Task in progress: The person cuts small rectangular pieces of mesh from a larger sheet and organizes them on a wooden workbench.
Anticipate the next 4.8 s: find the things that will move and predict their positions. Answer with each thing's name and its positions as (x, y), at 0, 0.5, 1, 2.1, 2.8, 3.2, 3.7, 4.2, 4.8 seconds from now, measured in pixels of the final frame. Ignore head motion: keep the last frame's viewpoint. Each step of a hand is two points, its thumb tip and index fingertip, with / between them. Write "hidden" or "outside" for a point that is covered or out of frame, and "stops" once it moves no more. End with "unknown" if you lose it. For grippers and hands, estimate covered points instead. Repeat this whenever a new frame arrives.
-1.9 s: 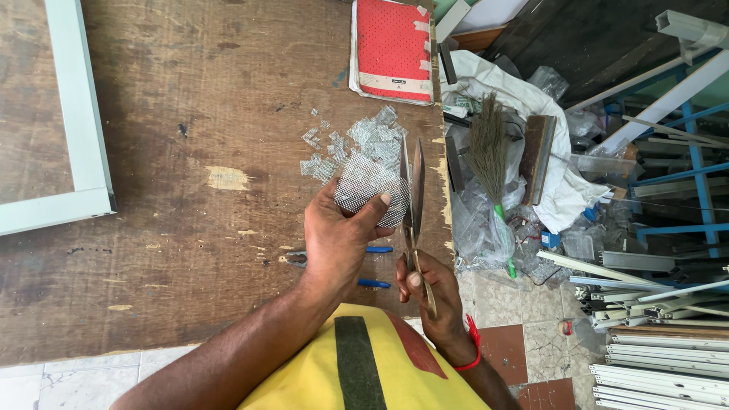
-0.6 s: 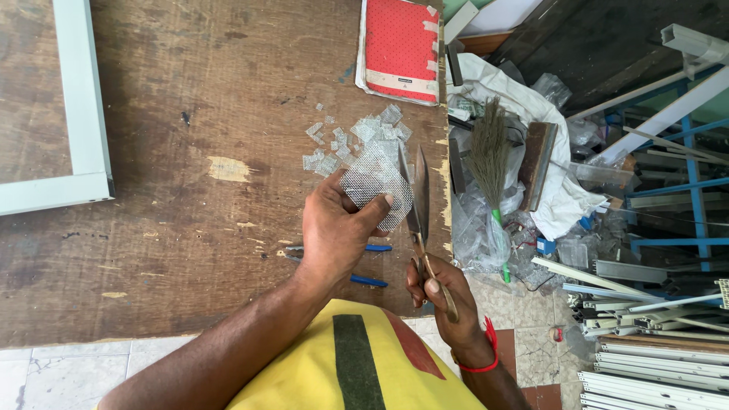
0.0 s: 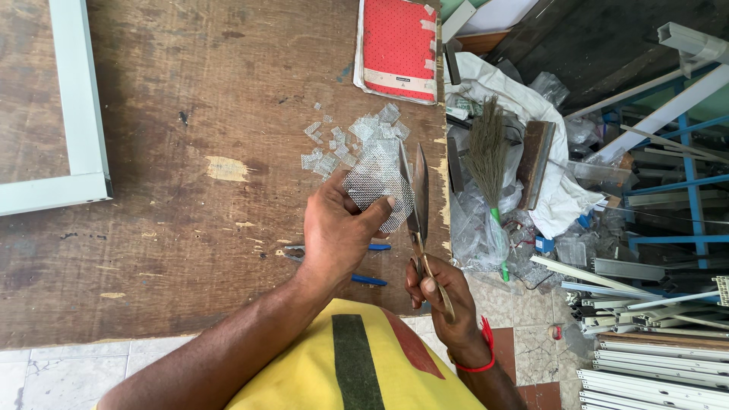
left hand: (390, 200)/(353, 167) (386, 199)/(348, 166) (387, 196)/(382, 182) (384, 197)/(383, 187) (379, 190)/(376, 184) (380, 195)/(377, 184) (377, 194)/(377, 191) (380, 194)/(375, 190) (375, 190)/(370, 180)
right hand: (430, 280)/(410, 286) (427, 277)/(416, 291) (432, 282)/(408, 284) (443, 277)/(413, 280) (443, 273)/(415, 277) (444, 272)/(417, 277) (441, 270)/(413, 274) (437, 275)/(406, 272) (433, 276)/(404, 276)

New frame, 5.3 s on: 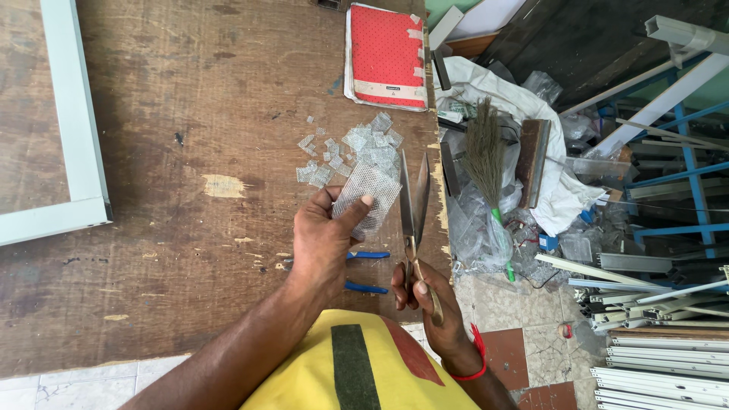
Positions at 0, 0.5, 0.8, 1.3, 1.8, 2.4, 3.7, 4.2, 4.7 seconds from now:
palm-sized wire mesh piece: (367, 199) (380, 210) (381, 211) (382, 215) (380, 214) (371, 206) (381, 211) (375, 208) (372, 205)
left hand: (368, 201)/(360, 196) (385, 211)/(370, 210) (385, 211)/(370, 211) (387, 216)/(371, 212) (385, 215)/(371, 210) (378, 210)/(366, 201) (389, 215)/(375, 206) (385, 213)/(370, 201) (381, 212)/(370, 200)
right hand: (422, 284)/(395, 283) (418, 280)/(397, 286) (418, 280)/(398, 285) (413, 279)/(396, 287) (412, 279)/(399, 291) (421, 284)/(414, 296) (420, 281)/(404, 290) (424, 284)/(416, 295) (435, 285)/(417, 295)

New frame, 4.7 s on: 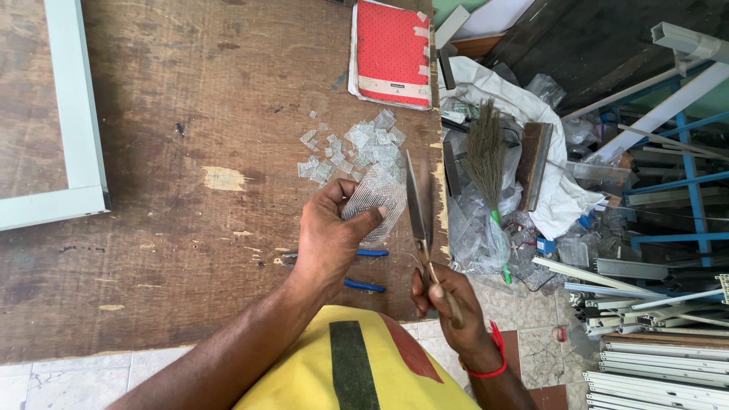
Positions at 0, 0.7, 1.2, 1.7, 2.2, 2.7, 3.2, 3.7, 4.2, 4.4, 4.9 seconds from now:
right hand: (435, 285)/(416, 295) (425, 284)/(406, 291) (419, 280)/(406, 293) (432, 282)/(409, 287) (431, 285)/(407, 288) (429, 282)/(415, 294) (436, 286)/(415, 290) (431, 286)/(417, 294) (428, 285)/(422, 298) (424, 284)/(420, 297) (445, 280)/(419, 283)

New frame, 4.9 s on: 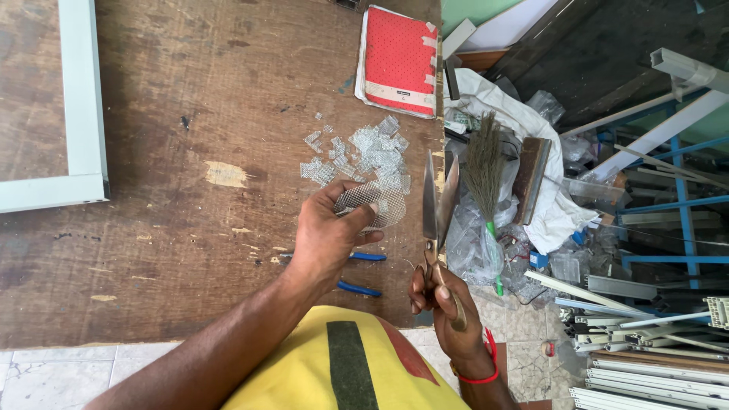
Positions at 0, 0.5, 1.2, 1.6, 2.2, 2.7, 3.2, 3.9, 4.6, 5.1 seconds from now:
large metal scissors: (432, 247) (420, 245) (419, 239) (419, 242) (428, 246) (427, 250) (431, 248) (486, 202) (499, 191) (481, 199)
palm-sized wire mesh piece: (372, 204) (381, 202) (389, 206) (384, 203) (382, 200) (377, 198) (372, 189) (406, 191) (409, 204) (394, 198)
left hand: (375, 209)/(372, 191) (378, 205)/(371, 193) (391, 211)/(377, 200) (386, 206)/(374, 195) (383, 203)/(379, 188) (377, 201)/(375, 185) (370, 194)/(369, 176) (393, 207)/(389, 202) (393, 211)/(393, 215) (384, 207)/(384, 197)
right hand: (446, 288)/(418, 290) (429, 289)/(406, 281) (422, 278)/(401, 281) (424, 286)/(409, 290) (434, 290)/(428, 302) (438, 292)/(434, 307) (431, 291)/(431, 303) (439, 238)/(439, 228) (448, 222)/(454, 208) (438, 230)/(437, 220)

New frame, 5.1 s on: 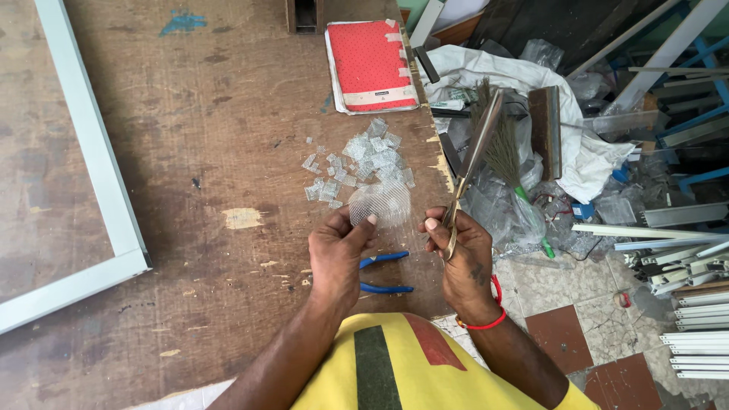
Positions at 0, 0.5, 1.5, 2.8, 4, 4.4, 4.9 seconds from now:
large metal scissors: (462, 184) (457, 189) (476, 200) (477, 200) (403, 228) (403, 226) (407, 224)
palm-sized wire mesh piece: (379, 206) (390, 234) (385, 205) (372, 196) (367, 196) stops
left hand: (372, 217)/(370, 208) (387, 226)/(389, 225) (376, 225)/(374, 223) (366, 217)/(364, 214) (367, 217)/(360, 220) (367, 222)/(361, 223) (359, 226)/(355, 220)
right hand: (430, 225)/(428, 215) (422, 235)/(423, 219) (442, 226)/(444, 220) (444, 230)/(444, 226) (412, 265)/(401, 276) (412, 262)/(402, 274) (418, 258)/(409, 271)

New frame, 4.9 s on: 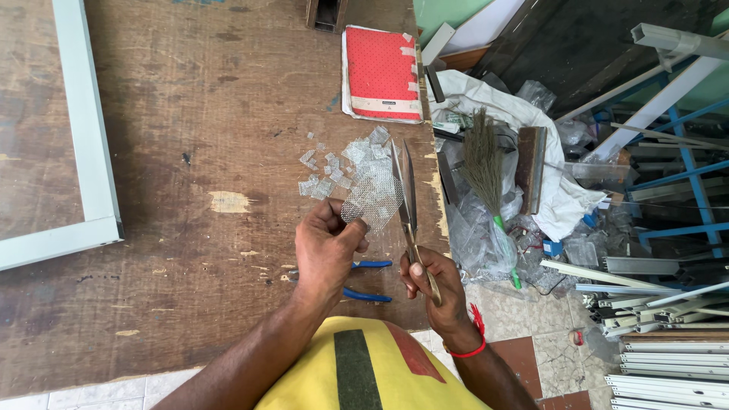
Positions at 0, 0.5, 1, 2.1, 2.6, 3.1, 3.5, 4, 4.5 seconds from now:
right hand: (416, 263)/(403, 275) (421, 268)/(412, 284) (434, 270)/(410, 278) (410, 268)/(396, 278) (407, 268)/(394, 275) (408, 268)/(396, 277) (408, 270)/(396, 277) (408, 268)/(396, 279) (425, 259)/(399, 258)

